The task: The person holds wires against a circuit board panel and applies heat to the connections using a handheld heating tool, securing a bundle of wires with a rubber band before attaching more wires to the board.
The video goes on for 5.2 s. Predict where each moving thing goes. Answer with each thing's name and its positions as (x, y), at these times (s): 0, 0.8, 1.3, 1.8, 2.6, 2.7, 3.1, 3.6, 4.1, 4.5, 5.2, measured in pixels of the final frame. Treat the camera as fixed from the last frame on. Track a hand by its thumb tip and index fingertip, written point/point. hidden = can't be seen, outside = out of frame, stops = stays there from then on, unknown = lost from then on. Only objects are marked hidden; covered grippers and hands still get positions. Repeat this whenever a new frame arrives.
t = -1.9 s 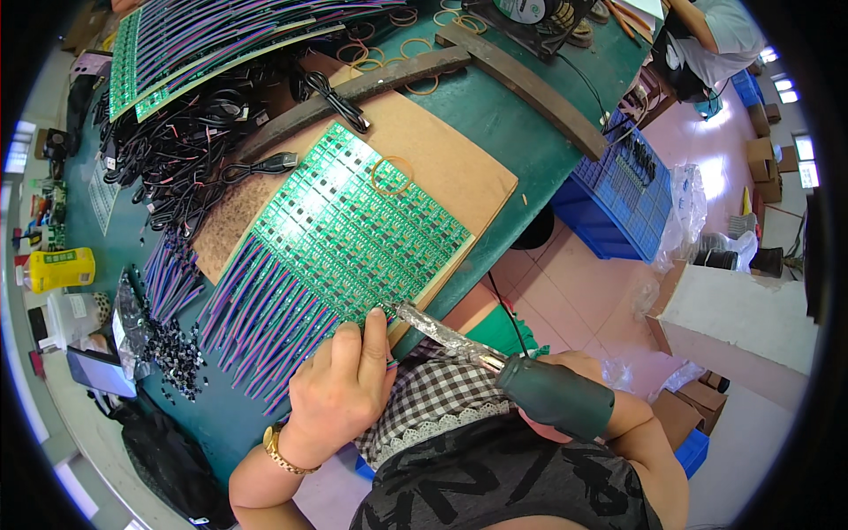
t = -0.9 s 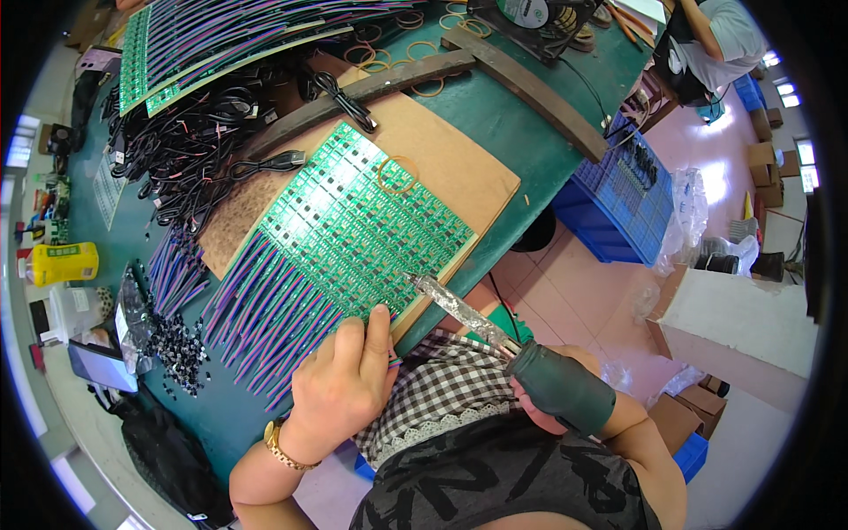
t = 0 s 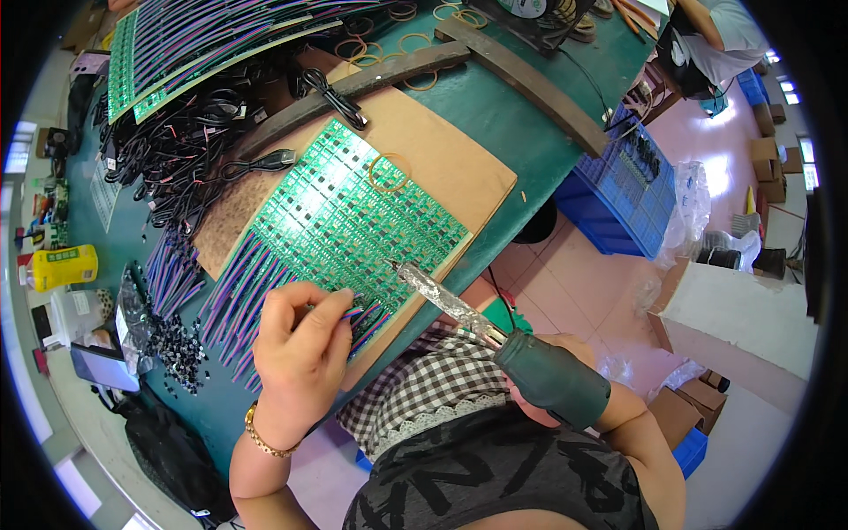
green soldering gun: (526, 363) (518, 374) (521, 364) (516, 366) (505, 376) (505, 377) (511, 378) (513, 379) (513, 381) (514, 381) (525, 379)
left hand: (334, 314)/(345, 291) (344, 327)/(353, 295) (341, 307)/(348, 294) (343, 326)/(355, 298) (348, 331)/(356, 299) (349, 331)/(356, 299) unknown
right hand: (513, 397)/(508, 362) (507, 395)/(503, 378) (511, 407)/(503, 370) (505, 396)/(502, 367) (495, 403)/(487, 377) (495, 399)/(487, 375) (503, 403)/(500, 378) (503, 409)/(505, 383) (506, 410)/(506, 381) (510, 403)/(508, 379) (512, 400)/(506, 376)

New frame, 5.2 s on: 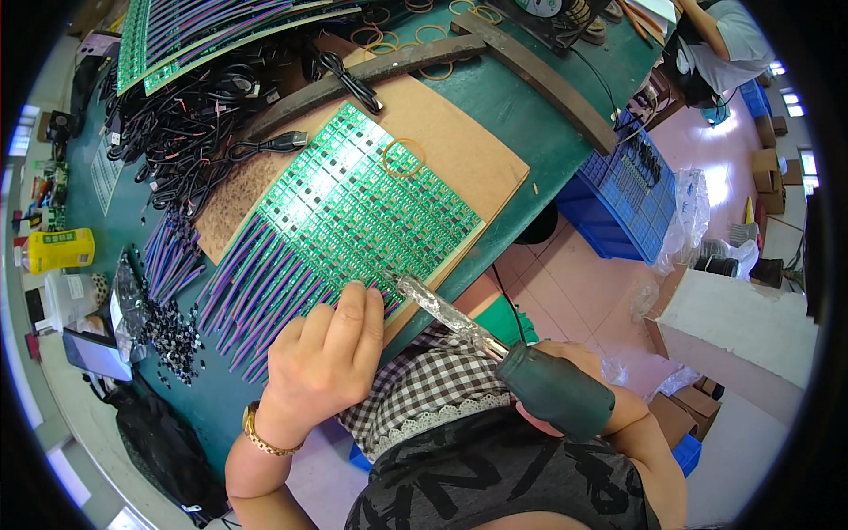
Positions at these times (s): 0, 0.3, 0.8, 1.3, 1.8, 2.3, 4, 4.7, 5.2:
green soldering gun: (530, 375) (530, 375) (524, 367) (556, 323) (508, 362) (496, 361) (507, 369) (519, 368) (536, 344)
purple ribbon wire: hidden hidden (290, 304) (355, 280) (356, 275) (358, 276) (363, 279) (359, 282) hidden
right hand: (516, 396)/(511, 372) (515, 395)/(511, 372) (510, 391)/(508, 364) (544, 386)/(518, 341) (504, 393)/(492, 371) (503, 402)/(487, 372) (505, 405)/(489, 370) (506, 399)/(504, 381) (515, 398)/(506, 357)

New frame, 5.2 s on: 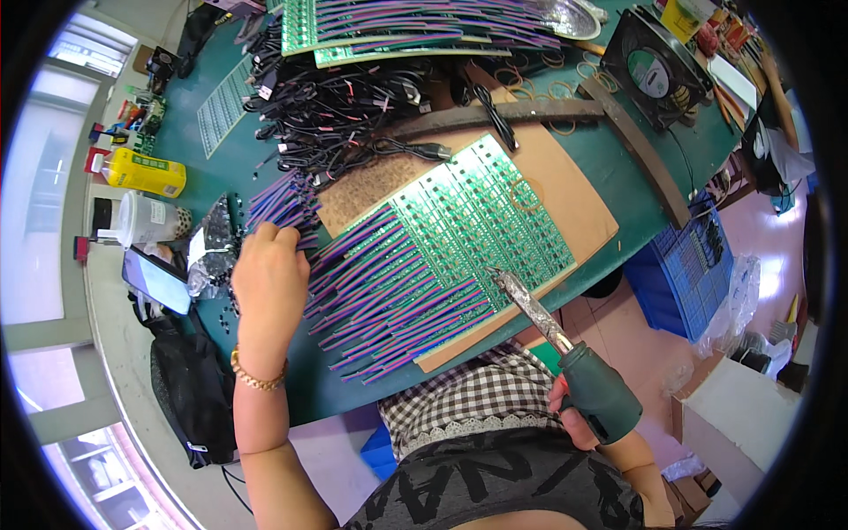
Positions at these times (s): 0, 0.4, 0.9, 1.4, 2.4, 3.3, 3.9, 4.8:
green soldering gun: (586, 376) (581, 369) (580, 362) (578, 356) (578, 358) (554, 377) (557, 380) (561, 390)
small bunch of purple ribbon wires: (285, 212) (285, 212) (277, 200) (304, 208) (437, 295) (449, 307) (452, 310) (457, 313)
left hand: (293, 249)/(294, 236) (297, 242)/(295, 227) (276, 218)/(268, 213) (288, 180)/(294, 170) (413, 281)/(446, 266) (433, 292)/(452, 274) unknown
right hand: (557, 418)/(557, 383) (550, 412)/(555, 378) (553, 402)/(558, 377) (552, 396)/(556, 365) (563, 384)/(560, 367) (539, 414)/(540, 386) (551, 401)/(543, 382) (543, 416)/(540, 392)

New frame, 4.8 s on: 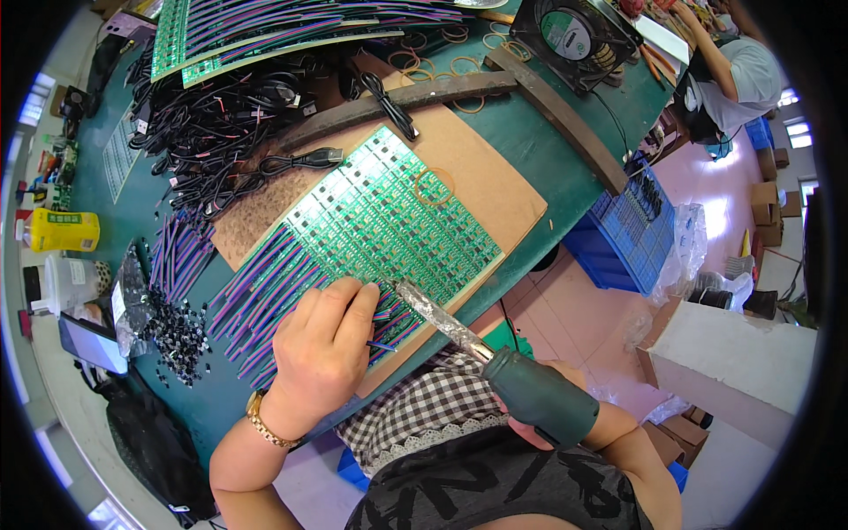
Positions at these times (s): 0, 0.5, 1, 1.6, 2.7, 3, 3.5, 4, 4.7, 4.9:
green soldering gun: (517, 382) (520, 381) (528, 374) (521, 358) (515, 353) (512, 351) (493, 363) (508, 361) stops
small bunch of purple ribbon wires: (379, 334) (382, 338) (382, 338) (341, 306) (334, 314) (350, 314) stops
left hand: (353, 319)/(369, 290) (353, 321)/(370, 290) (352, 326)/(370, 294) (327, 291)/(337, 270) (335, 294)/(349, 277) (348, 305)/(360, 280) stops
right hand: (504, 412)/(495, 388) (508, 411)/(498, 386) (508, 412)/(503, 378) (499, 403)/(493, 366) (511, 383)/(503, 375) (497, 406)/(493, 367) (498, 397)/(484, 372) (499, 400)/(485, 364) (497, 410)/(485, 373) (495, 412)/(486, 378)

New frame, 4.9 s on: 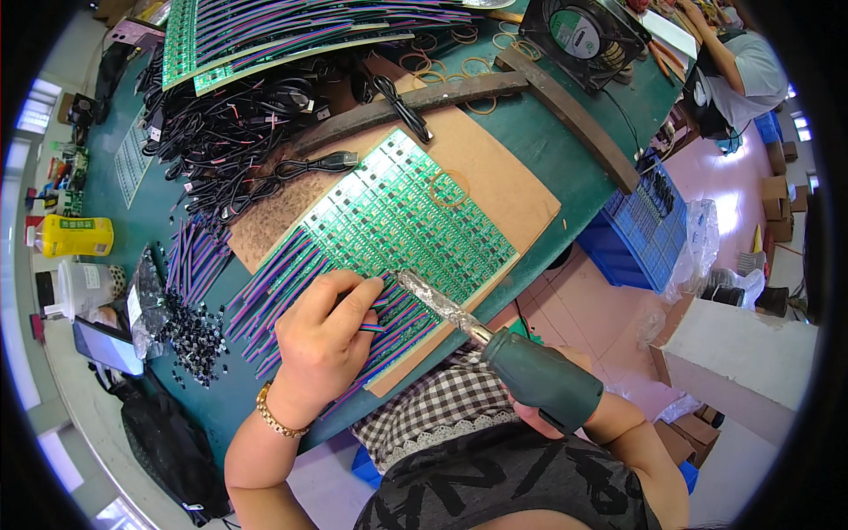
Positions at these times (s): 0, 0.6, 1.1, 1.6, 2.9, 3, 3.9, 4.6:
green soldering gun: (518, 363) (517, 367) (535, 363) (528, 348) (521, 346) (521, 346) (507, 352) (515, 351)
small bunch of purple ribbon wires: (372, 319) (371, 322) (374, 322) (337, 282) (351, 274) (353, 312) (364, 313) (362, 313)
left hand: (361, 309)/(376, 284) (363, 309)/(376, 282) (362, 313)/(377, 284) (326, 279)/(338, 248) (335, 279)/(352, 262) (340, 292)/(362, 263) (349, 300)/(366, 268) (347, 295)/(367, 265)
right hand: (508, 411)/(500, 377) (511, 408)/(502, 386) (513, 404)/(506, 377) (510, 396)/(507, 364) (505, 384)/(499, 348) (505, 385)/(499, 349) (502, 391)/(494, 364) (504, 401)/(496, 368)

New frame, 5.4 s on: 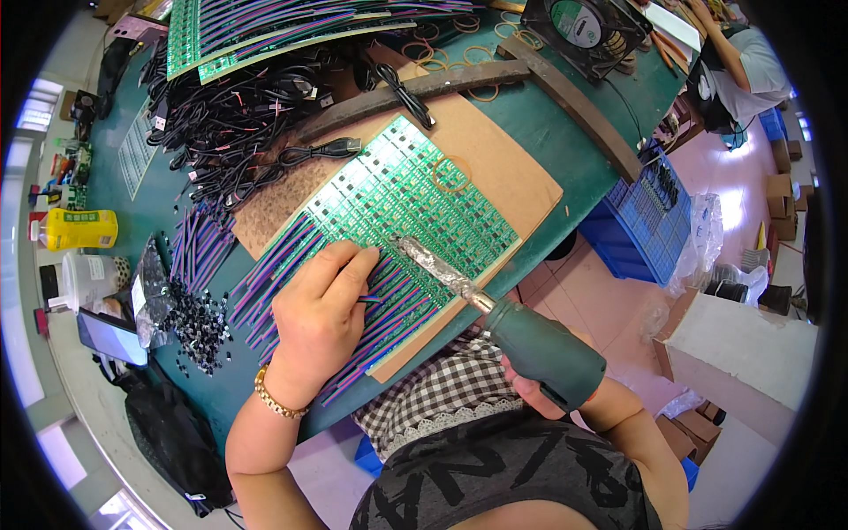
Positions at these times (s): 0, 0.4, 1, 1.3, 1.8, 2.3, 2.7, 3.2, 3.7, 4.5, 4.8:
green soldering gun: (519, 337) (518, 340) (518, 342) (525, 336) (533, 328) (527, 321) (513, 321) (528, 314) (523, 318) (499, 323) (508, 323)
small bunch of purple ribbon wires: (368, 298) (370, 298) (372, 302) (372, 303) (302, 335) (355, 246) (348, 245) (339, 243) (364, 244) hidden hidden
left hand: (350, 283)/(371, 253) (352, 287)/(374, 254) (359, 284)/(372, 254) (359, 283)/(373, 253) (336, 291)/(321, 260) (345, 260)/(358, 236) (347, 272)/(359, 239) (338, 256)/(335, 240) (353, 256)/(357, 233) (354, 265)/(361, 240) unknown
right hand: (507, 393)/(500, 359) (505, 389)/(499, 351) (504, 387)/(500, 354) (508, 390)/(502, 353) (518, 375)/(504, 331) (517, 363)/(504, 335) (502, 368)/(495, 341) (519, 354)/(509, 338) (508, 369)/(498, 338) (499, 366)/(493, 340) (502, 371)/(493, 345)

